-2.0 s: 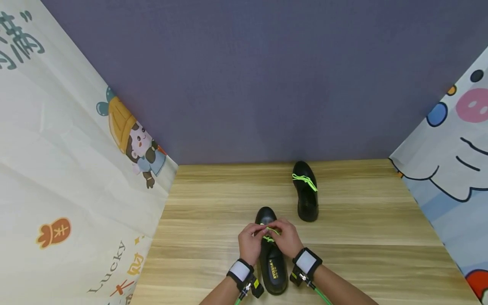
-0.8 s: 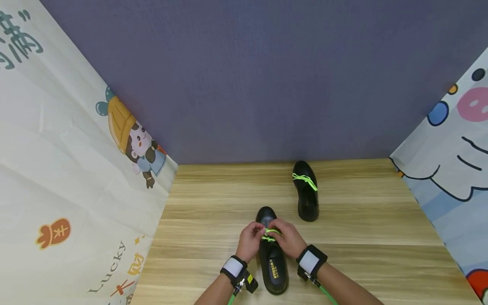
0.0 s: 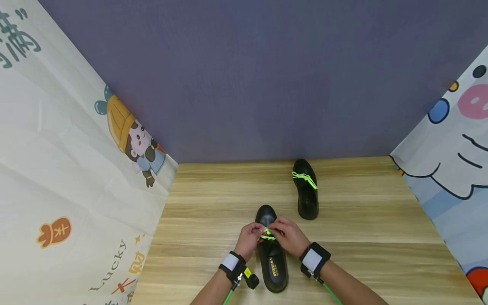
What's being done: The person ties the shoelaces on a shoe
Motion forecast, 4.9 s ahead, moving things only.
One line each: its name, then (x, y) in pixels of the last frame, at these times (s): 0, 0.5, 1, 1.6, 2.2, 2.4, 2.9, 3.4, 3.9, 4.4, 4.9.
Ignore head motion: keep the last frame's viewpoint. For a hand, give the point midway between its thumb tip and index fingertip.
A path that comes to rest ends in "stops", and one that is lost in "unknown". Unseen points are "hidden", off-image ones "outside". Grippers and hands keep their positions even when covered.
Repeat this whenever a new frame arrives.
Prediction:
left hand: (267, 231) (266, 229) (262, 238) (258, 242) (255, 243) (255, 241) (262, 239) (266, 238) (266, 240) (257, 243) (255, 244)
right hand: (271, 233) (273, 233) (280, 239) (286, 239) (290, 240) (290, 240) (285, 233) (277, 237) (279, 236) (283, 234) (287, 227)

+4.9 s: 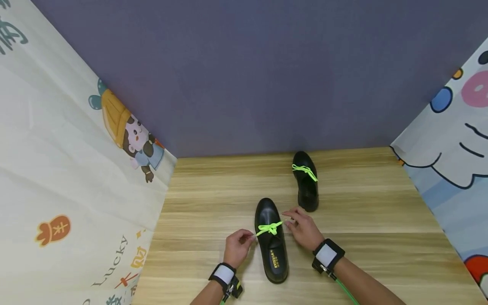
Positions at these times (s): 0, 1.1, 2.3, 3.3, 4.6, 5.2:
black leather shoe: (271, 241) (271, 241) (271, 241) (272, 240) (269, 224) (268, 207)
neon green shoelace: (271, 228) (269, 228) (271, 229) (271, 229) (268, 216) (268, 200)
left hand: (255, 238) (264, 231) (256, 231) (275, 232) (285, 238) (283, 221)
right hand: (287, 221) (277, 232) (285, 236) (290, 219) (302, 217) (304, 217)

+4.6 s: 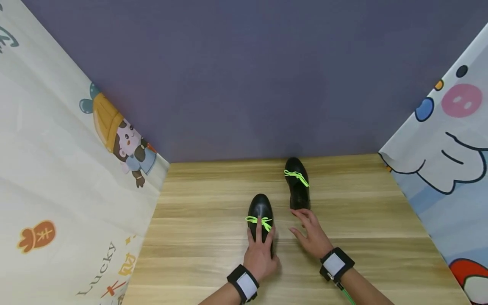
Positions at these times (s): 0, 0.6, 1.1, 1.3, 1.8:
black leather shoe: (261, 229) (260, 212) (262, 201) (264, 196) (268, 186)
neon green shoelace: (260, 221) (260, 205) (261, 194) (263, 189) (267, 180)
left hand: (277, 242) (275, 225) (276, 213) (278, 207) (282, 197)

